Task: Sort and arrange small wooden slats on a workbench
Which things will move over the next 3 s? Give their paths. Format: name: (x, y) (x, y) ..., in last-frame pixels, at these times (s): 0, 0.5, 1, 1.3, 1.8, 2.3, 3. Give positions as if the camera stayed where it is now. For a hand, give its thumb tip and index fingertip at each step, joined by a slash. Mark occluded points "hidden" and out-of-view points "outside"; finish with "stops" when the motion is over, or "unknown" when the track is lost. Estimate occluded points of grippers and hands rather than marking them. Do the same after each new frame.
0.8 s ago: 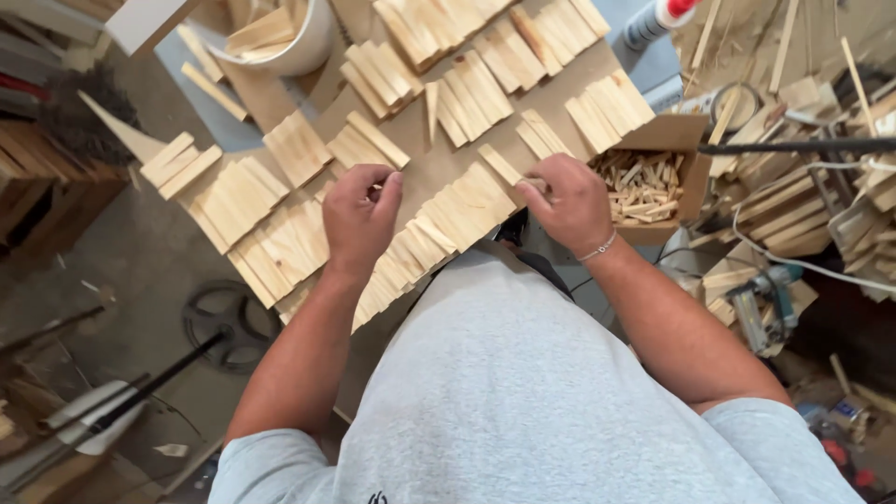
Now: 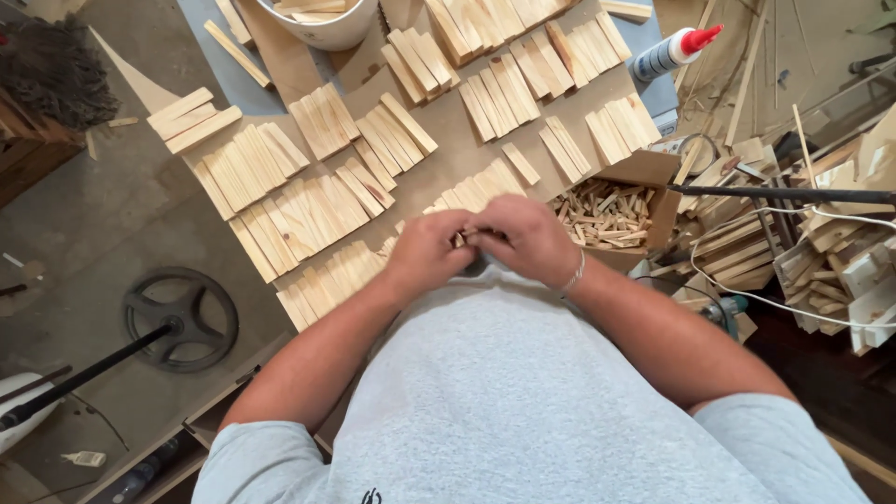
small light wooden slat: (468, 235) (578, 189) (618, 171) (618, 164) (620, 143) stops
left hand: (475, 247)/(479, 227) (560, 177)/(559, 208) (582, 166)/(574, 152) (589, 163)/(595, 130) (583, 176)/(592, 150) (578, 184)/(587, 155) (576, 109)/(570, 103)
right hand: (469, 236)/(469, 230) (568, 209)/(584, 195) (613, 187)/(606, 192) (611, 180)/(606, 184) (617, 174)/(608, 179) (597, 183)/(593, 176) (606, 188)/(608, 179)

